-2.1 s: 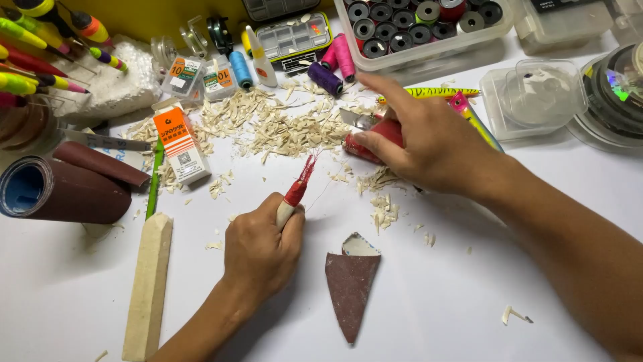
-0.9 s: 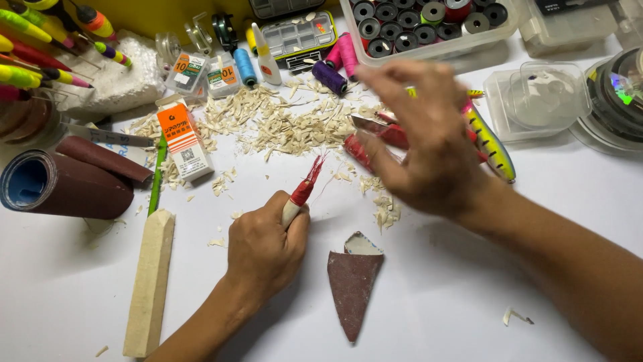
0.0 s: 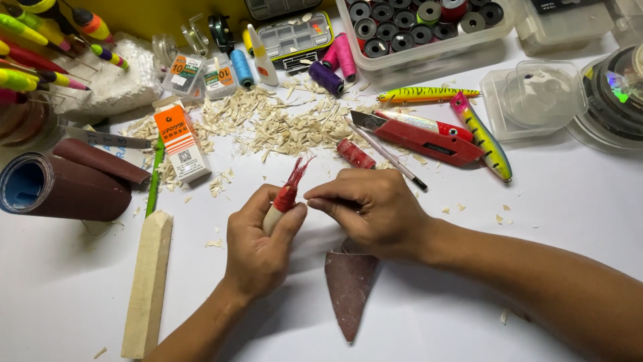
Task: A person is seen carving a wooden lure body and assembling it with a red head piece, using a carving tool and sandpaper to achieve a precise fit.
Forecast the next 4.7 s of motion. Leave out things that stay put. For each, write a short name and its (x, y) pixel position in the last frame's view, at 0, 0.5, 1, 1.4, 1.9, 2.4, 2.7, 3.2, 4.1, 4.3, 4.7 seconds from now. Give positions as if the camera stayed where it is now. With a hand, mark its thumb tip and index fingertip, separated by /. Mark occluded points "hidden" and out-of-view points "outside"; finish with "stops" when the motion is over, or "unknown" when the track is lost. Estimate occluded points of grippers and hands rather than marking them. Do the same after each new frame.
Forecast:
wooden lure body with red thread-wrapped end: (279, 209) (288, 211) (294, 198) (292, 191) (303, 192) (322, 211) (291, 191) (315, 214) (288, 195) (305, 202) (294, 204)
left hand: (299, 207)/(298, 210) (280, 212)/(298, 218) (281, 204)/(298, 200) (295, 198)/(290, 186) (302, 199)/(305, 173) (320, 214)/(322, 214) (294, 198)/(288, 201) (308, 209)/(311, 226) (295, 199)/(283, 208) (302, 202)/(299, 216) (302, 210)/(288, 213)
right hand: (310, 204)/(305, 198) (313, 209)/(302, 202) (320, 213)/(309, 211) (333, 197)/(308, 196) (327, 190)/(309, 185) (326, 180)/(316, 180) (320, 208)/(316, 213) (326, 183)/(312, 188) (315, 210)/(306, 212) (317, 215)/(299, 213) (320, 193)/(306, 198)

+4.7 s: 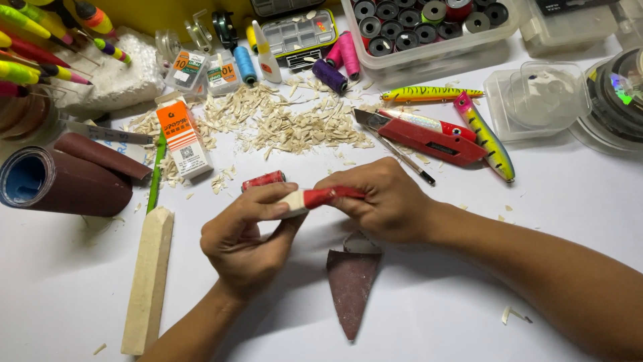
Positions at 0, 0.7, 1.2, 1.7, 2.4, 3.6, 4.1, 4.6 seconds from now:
wooden lure body with red thread-wrapped end: (297, 202) (229, 174) (221, 172) (241, 173) (236, 171) (300, 224) (310, 206) (299, 205)
left hand: (305, 208)/(291, 211) (240, 174)/(212, 175) (234, 170)/(211, 164) (246, 174)/(241, 151) (244, 173)/(246, 157) (305, 237)/(295, 219) (314, 213)/(308, 209) (310, 212)/(296, 210)
right hand: (323, 192)/(309, 196) (312, 219)/(300, 211) (319, 215)/(304, 212) (322, 222)/(303, 223) (344, 190)/(323, 196) (346, 205)/(326, 199) (353, 190)/(325, 198) (330, 202)/(320, 207)

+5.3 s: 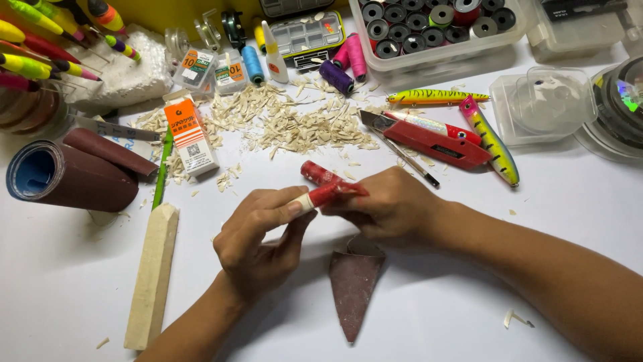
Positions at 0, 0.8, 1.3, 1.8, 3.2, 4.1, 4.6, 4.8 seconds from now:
wooden lure body with red thread-wrapped end: (304, 203) (331, 202) (319, 213) (300, 201) (316, 243) (312, 234) (300, 213) (308, 221)
left hand: (312, 205)/(308, 209) (316, 213)/(325, 197) (322, 220)/(322, 203) (296, 212)/(288, 193) (312, 215)/(298, 246) (300, 206)/(299, 235) (284, 183)/(283, 216) (294, 190)/(292, 224)
right hand: (328, 207)/(321, 207) (361, 220)/(362, 215) (354, 196)/(333, 201) (341, 229)/(332, 238) (334, 207)/(314, 210) (332, 207)/(314, 208) (331, 225)/(306, 230) (331, 208)/(305, 211)

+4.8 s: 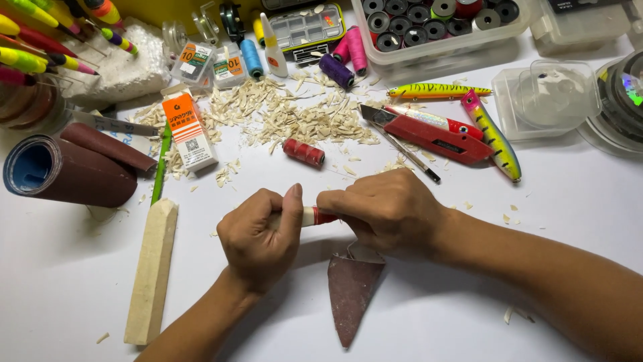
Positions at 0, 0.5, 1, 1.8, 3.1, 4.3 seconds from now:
wooden lure body with red thread-wrapped end: (307, 215) (293, 210) (300, 206) (298, 208) (307, 231) (287, 215)
left hand: (294, 184)/(291, 218) (274, 179)/(282, 206) (286, 175)/(278, 209) (285, 177)/(279, 209) (286, 216)/(277, 234) (263, 199)/(260, 220)
right hand: (331, 202)/(305, 204) (331, 202)/(315, 206) (326, 216)/(304, 219) (325, 225)/(298, 225) (330, 204)/(322, 213) (320, 233)/(343, 235)

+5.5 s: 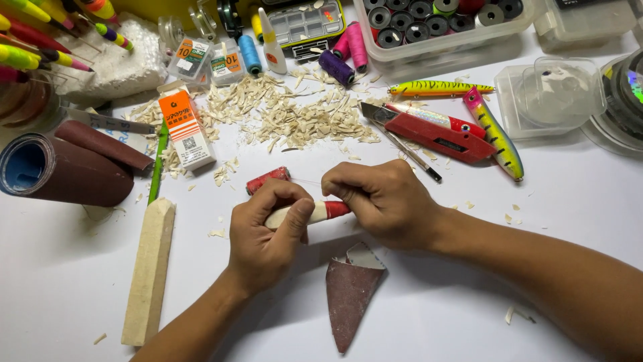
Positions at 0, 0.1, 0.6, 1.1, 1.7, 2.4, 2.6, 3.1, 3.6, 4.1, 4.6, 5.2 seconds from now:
wooden lure body with red thread-wrapped end: (314, 211) (314, 209) (320, 208) (318, 204) (315, 202) (322, 208) (324, 211) (314, 204) (309, 214) (301, 216) (294, 215) (308, 218)
left hand: (311, 199)/(312, 209) (312, 203)/(315, 203) (324, 219)/(320, 209) (324, 215)/(319, 213) (319, 209)/(319, 192) (319, 214)/(326, 217) (320, 213)/(326, 229) (318, 207)/(322, 190) (334, 215)/(322, 198) (331, 213)/(319, 204) (325, 209)/(320, 203) (336, 220)/(317, 205)
right hand: (332, 179)/(320, 192) (333, 172)/(321, 188) (333, 166)/(323, 186) (336, 170)/(326, 189) (337, 175)/(326, 188) (333, 180)/(328, 196) (330, 179)/(324, 198) (333, 176)/(324, 189) (332, 182)/(326, 196) (333, 199)/(323, 207) (333, 196)/(321, 203) (330, 191)/(324, 199)

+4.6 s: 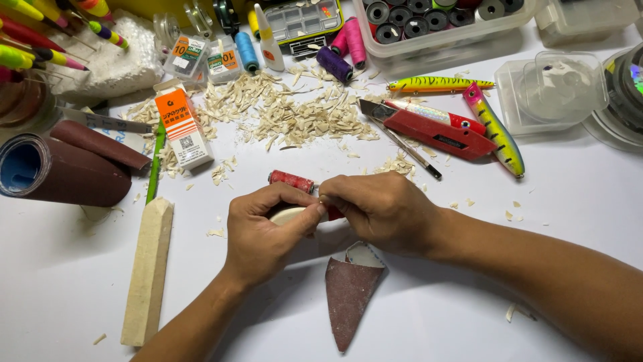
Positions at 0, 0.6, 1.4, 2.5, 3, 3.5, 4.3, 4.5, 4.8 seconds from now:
wooden lure body with red thread-wrapped end: (292, 214) (307, 217) (311, 217) (315, 224) (317, 226) (318, 228) (319, 222) (314, 217) (309, 216)
left hand: (324, 208)/(319, 202) (335, 219)/(315, 204) (336, 224)/(322, 205) (332, 239)/(328, 212) (334, 233)/(332, 219) (337, 230)/(332, 219) (337, 235)/(337, 224) (329, 225)/(331, 231) (324, 219)/(315, 244)
right hand: (332, 195)/(320, 202) (329, 190)/(323, 198) (327, 181)/(322, 194) (331, 170)/(325, 190) (331, 166)/(326, 186) (329, 170)/(324, 188) (328, 168)/(325, 186) (325, 171)/(323, 187) (323, 177)/(323, 193)

